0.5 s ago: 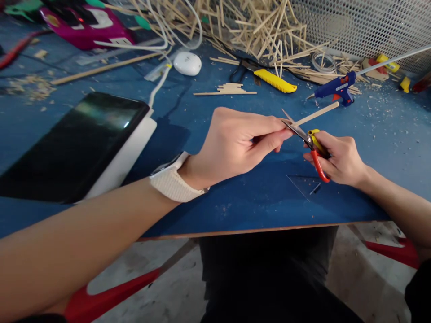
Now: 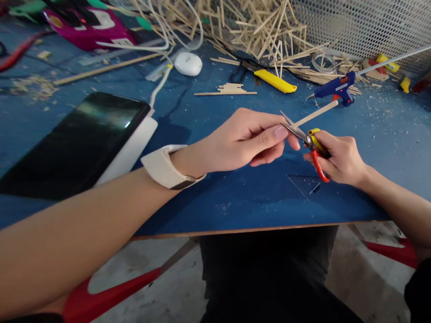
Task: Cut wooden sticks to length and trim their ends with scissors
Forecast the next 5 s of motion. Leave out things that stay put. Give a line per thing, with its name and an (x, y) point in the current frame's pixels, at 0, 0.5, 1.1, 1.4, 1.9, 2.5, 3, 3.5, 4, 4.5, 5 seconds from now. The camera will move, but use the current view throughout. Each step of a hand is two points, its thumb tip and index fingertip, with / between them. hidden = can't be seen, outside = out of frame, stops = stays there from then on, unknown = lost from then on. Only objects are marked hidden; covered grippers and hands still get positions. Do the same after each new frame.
red and yellow scissors: (309, 141) (309, 141) (311, 140) (313, 144) (309, 140) (316, 145) (316, 151) (311, 138) (321, 137) (340, 127) (346, 121)
thin wooden stick: (312, 117) (312, 114) (311, 109) (312, 115) (311, 107) (316, 117) (320, 136) (307, 107) (273, 68) (296, 102) (317, 128)
left hand: (303, 148)/(300, 156) (295, 129)/(282, 160) (301, 133)/(295, 157) (302, 159)/(305, 165) (297, 126)/(291, 156) (301, 163)/(308, 164) (315, 157)/(294, 179) (284, 122)/(295, 131) (268, 92)/(280, 115) (275, 123)/(288, 131) (284, 141)/(298, 142)
right hand: (298, 159)/(319, 157) (299, 159)/(315, 158) (300, 157)/(316, 156) (302, 165)/(321, 159) (300, 161)/(315, 159) (303, 160)/(325, 157) (305, 165)/(324, 160) (300, 152)/(319, 154) (306, 150)/(319, 142) (318, 145)/(321, 141) (329, 141)/(318, 131)

